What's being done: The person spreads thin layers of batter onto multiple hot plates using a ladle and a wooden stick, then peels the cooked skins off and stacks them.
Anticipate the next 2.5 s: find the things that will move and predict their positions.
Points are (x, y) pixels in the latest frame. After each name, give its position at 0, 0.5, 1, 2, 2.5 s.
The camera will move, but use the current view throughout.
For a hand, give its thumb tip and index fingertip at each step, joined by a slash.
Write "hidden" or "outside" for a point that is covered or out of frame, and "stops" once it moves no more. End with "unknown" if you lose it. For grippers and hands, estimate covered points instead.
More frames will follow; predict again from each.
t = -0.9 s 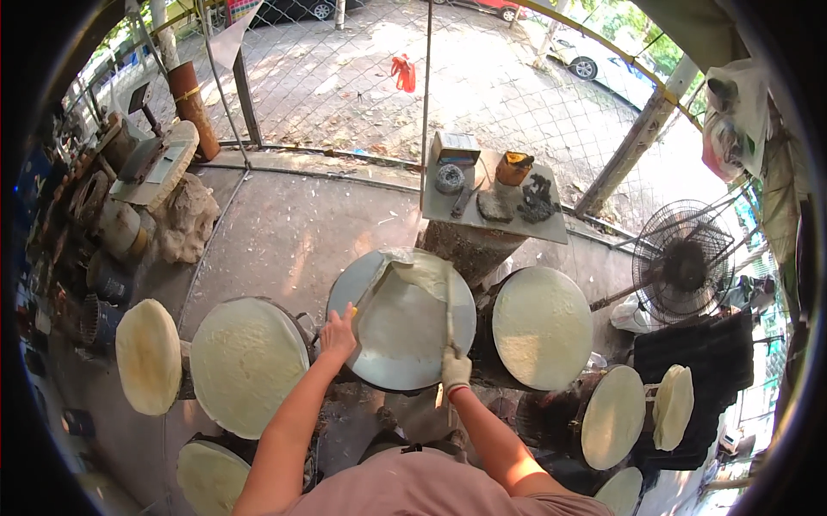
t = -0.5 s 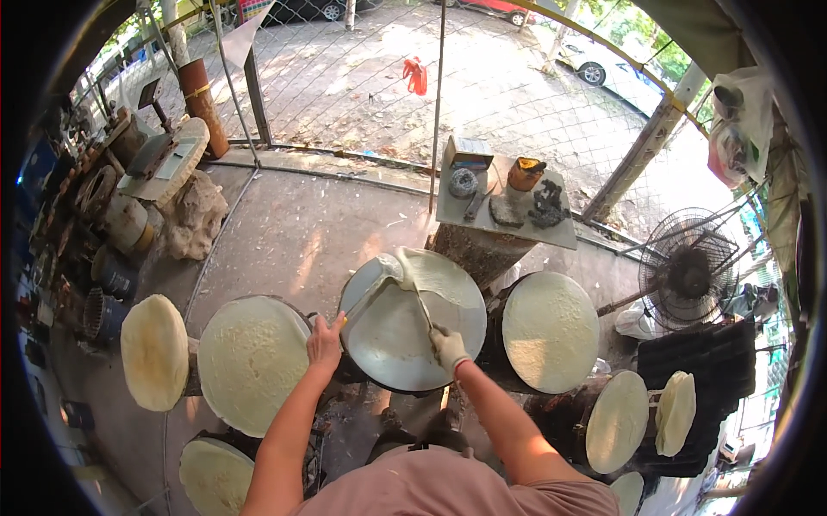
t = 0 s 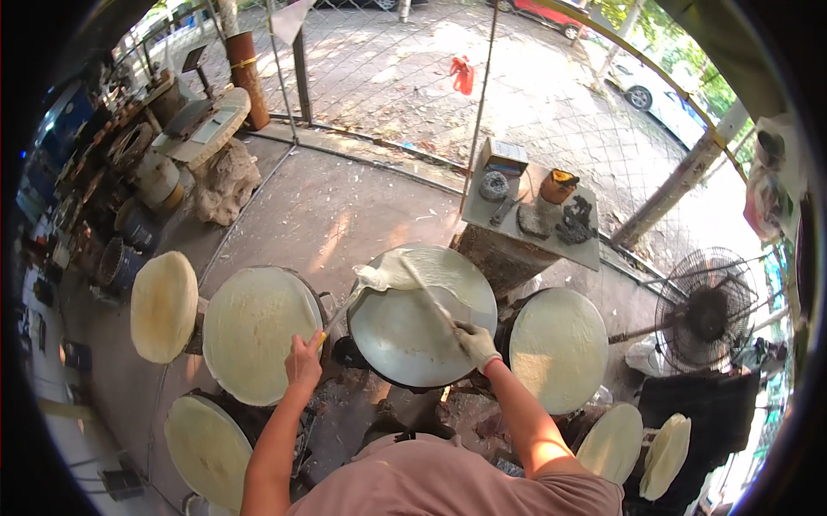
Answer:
long-handled ladle: (345, 306) (326, 325) (336, 362) (390, 398) (324, 402)
wooden spreading stick: (441, 307) (434, 294) (442, 338) (462, 315) (392, 402)
left hand: (313, 353)/(322, 330) (346, 385)/(340, 376) (366, 414)/(358, 412) (395, 455)/(384, 446) (346, 468)/(343, 461)
right hand: (457, 328)/(454, 323) (459, 308)/(454, 307) (467, 333)/(463, 339) (474, 335)/(469, 335) (405, 410)/(400, 404)

